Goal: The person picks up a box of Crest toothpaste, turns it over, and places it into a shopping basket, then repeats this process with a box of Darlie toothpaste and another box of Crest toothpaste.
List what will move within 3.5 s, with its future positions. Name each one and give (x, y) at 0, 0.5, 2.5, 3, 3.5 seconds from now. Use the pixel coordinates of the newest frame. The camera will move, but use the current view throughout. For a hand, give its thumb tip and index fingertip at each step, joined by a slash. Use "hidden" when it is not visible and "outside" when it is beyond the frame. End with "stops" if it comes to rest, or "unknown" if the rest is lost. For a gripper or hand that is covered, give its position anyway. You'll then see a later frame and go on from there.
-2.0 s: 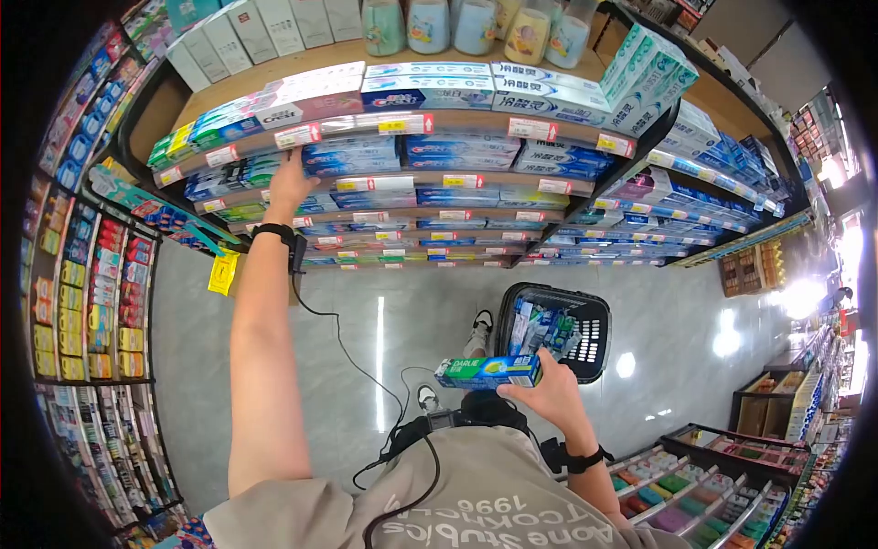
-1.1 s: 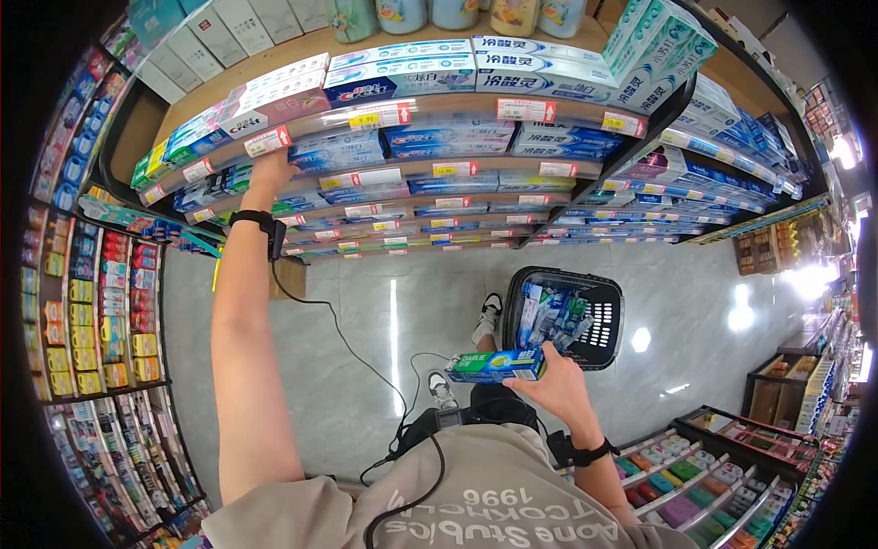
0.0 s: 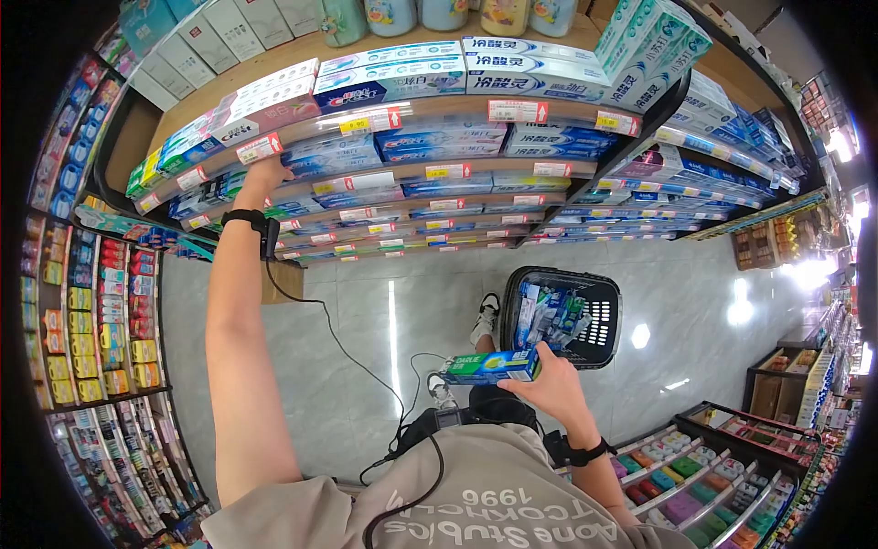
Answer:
green and blue Darlie toothpaste box: (488, 366) (486, 367) hidden hidden (302, 438)
left hand: (292, 179)/(278, 149) (317, 172)/(302, 148) unknown

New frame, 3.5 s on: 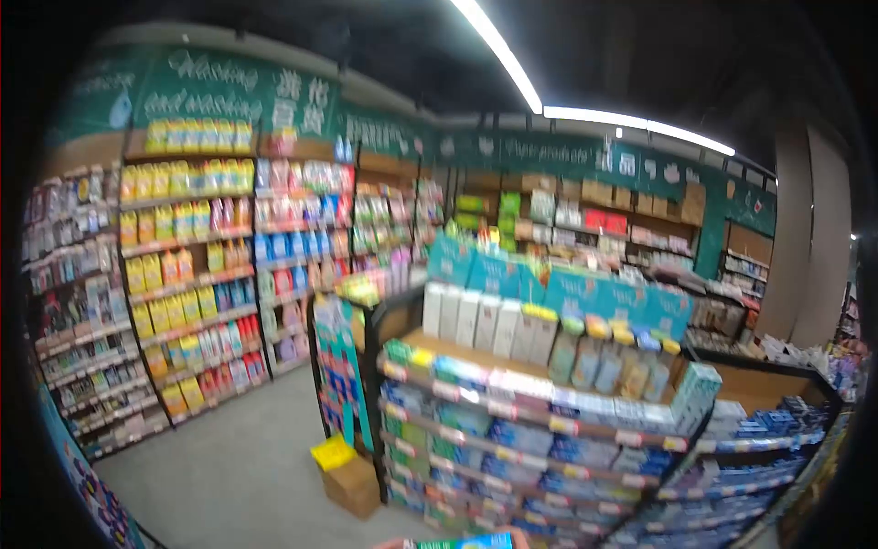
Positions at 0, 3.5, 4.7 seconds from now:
green and blue Darlie toothpaste box: (460, 542) (503, 541) outside
left hand: outside/(413, 548) (457, 548)/(459, 535) outside/(474, 539)
right hand: outside/(501, 532) outside/(546, 536) outside/(575, 544)

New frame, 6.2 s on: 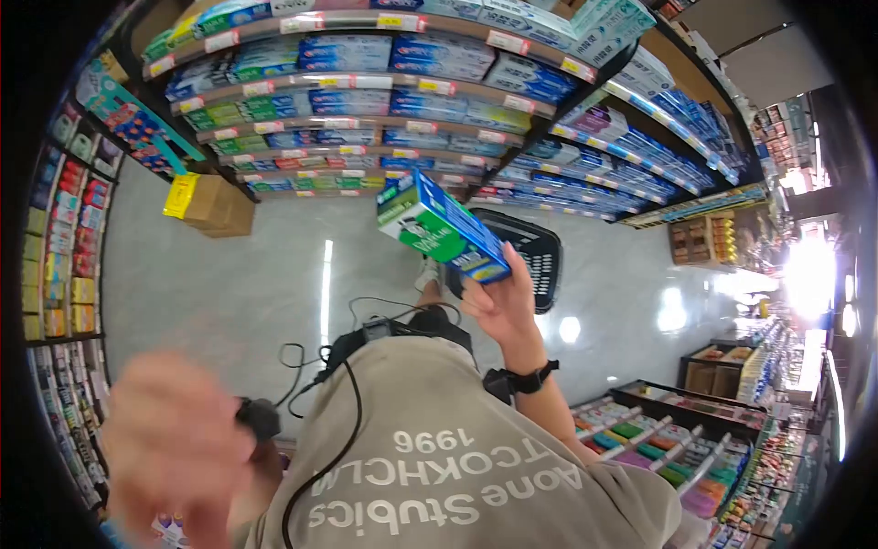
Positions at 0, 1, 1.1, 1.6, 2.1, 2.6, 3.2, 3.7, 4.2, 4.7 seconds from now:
green and blue Darlie toothpaste box: (444, 228) (417, 228) (412, 233) (435, 262) (514, 311) (564, 330) (568, 309) (548, 298) (542, 282) (437, 276)
left hand: (228, 499)/(214, 423) outside outside (267, 379)/(246, 394) (304, 378)/(291, 384) (359, 346)/(346, 346) (382, 332)/(374, 331) (368, 344)/(353, 344) (367, 351)/(353, 350) (359, 318)/(334, 237)
right hand: (508, 245)/(471, 256) (490, 245)/(445, 252) (484, 246)/(440, 254) (474, 253)/(419, 268) (506, 262)/(460, 285) (544, 280)/(517, 289) (555, 273)/(520, 272) (523, 265)/(495, 276) (535, 275)/(488, 282) (462, 319)/(502, 269)

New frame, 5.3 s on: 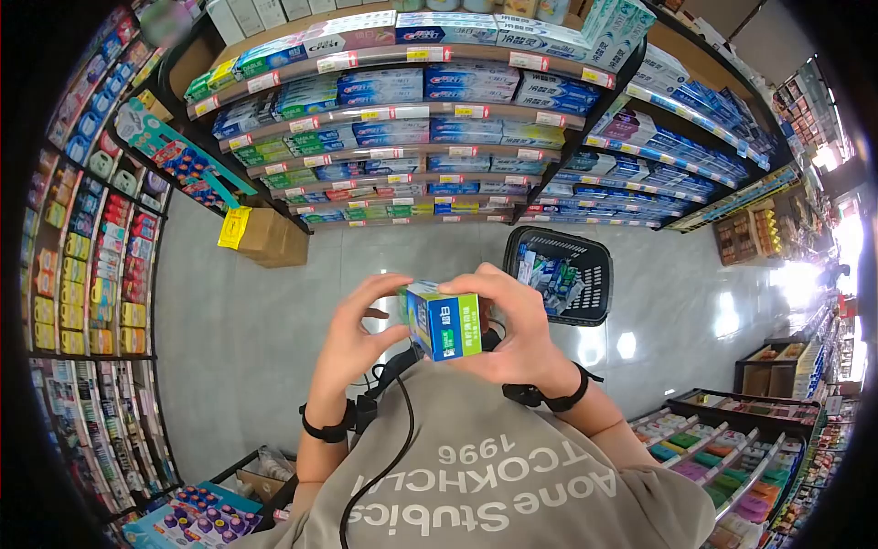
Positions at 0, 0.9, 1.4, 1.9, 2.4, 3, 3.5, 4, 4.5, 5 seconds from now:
green and blue Darlie toothpaste box: (440, 321) (352, 318) (334, 206) (305, 123) (294, 91) (305, 97) (307, 97) (313, 100) (315, 98) (332, 85)
left hand: (408, 330)/(409, 282) (332, 337)/(314, 312) (325, 253)/(323, 212) (293, 156)/(291, 136) (281, 115)/(284, 97) (298, 111)/(293, 109) (299, 109)/(296, 104) (298, 113)/(296, 106) (300, 112)/(298, 87) (373, 164)/(388, 144)
right hand: (440, 349)/(441, 286) (424, 335)/(408, 291) (379, 236)/(361, 206) (344, 125)/(343, 106) (355, 130)/(358, 128) (342, 156)/(349, 159) (331, 166)/(336, 171) (345, 171)/(349, 176) (413, 203)/(416, 208) (538, 281)/(536, 283)

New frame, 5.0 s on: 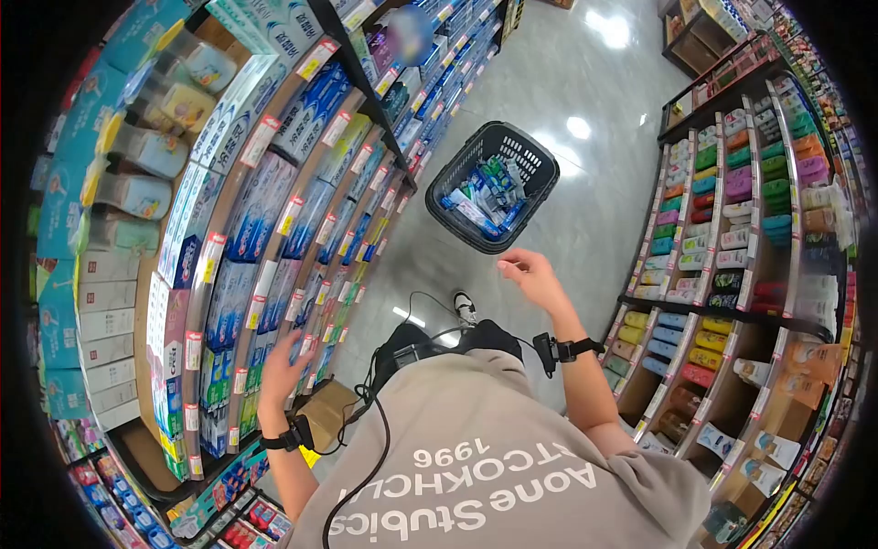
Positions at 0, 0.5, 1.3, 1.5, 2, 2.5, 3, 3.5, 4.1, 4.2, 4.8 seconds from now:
blue and white Crest toothpaste box: (469, 211) (469, 211) (469, 211) (469, 211) (478, 205) (473, 226) (477, 203) (443, 204) (328, 356) (336, 390) (331, 423)
left hand: (307, 358)/(291, 331) (321, 301)/(312, 278) (345, 265)/(340, 244) (349, 255)/(340, 236) (364, 271)/(356, 268) (383, 258)/(377, 258) (382, 266)/(375, 261) (347, 337)/(338, 323) (320, 428)/(258, 420) (318, 440)/(265, 438) (334, 475)/(290, 462)
right hand: (500, 266)/(500, 264) (528, 197)/(523, 200) (521, 203)/(520, 209) (514, 210)/(516, 216) (493, 205)/(496, 209) (484, 229)/(491, 223) (487, 211)/(493, 215) (448, 235)/(441, 226) (305, 429)/(297, 403) (316, 456)/(307, 430) (351, 440)/(334, 411)

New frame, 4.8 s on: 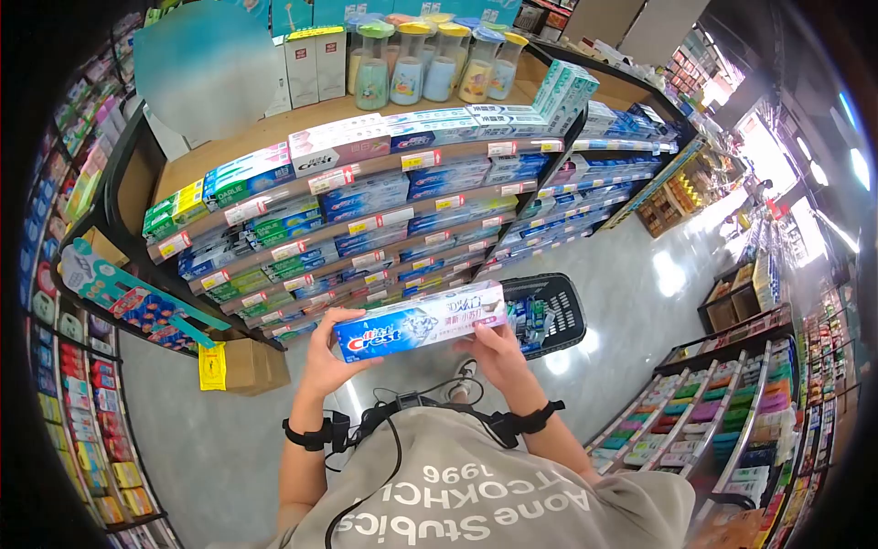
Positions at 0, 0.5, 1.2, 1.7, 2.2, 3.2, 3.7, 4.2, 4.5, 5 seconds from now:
blue and white Crest toothpaste box: (420, 323) (417, 341) (376, 353) (385, 355) (379, 354) (389, 345) (386, 348) stops
left hand: (383, 362)/(361, 315) (375, 373)/(361, 318) (343, 396)/(304, 315) (330, 378)/(308, 304) (308, 351)/(300, 304) (318, 337)/(309, 299) (328, 350)/(305, 299) (313, 340)/(304, 298) (304, 337)/(301, 299) (330, 347)/(314, 308)
right hand: (477, 325)/(464, 305) (475, 337)/(466, 320) (428, 341)/(423, 310) (436, 349)/(445, 303) (427, 341)/(440, 305) (445, 321)/(455, 292) (448, 318)/(444, 297) (433, 339)/(448, 294) (422, 367)/(440, 296) (421, 376)/(437, 327)

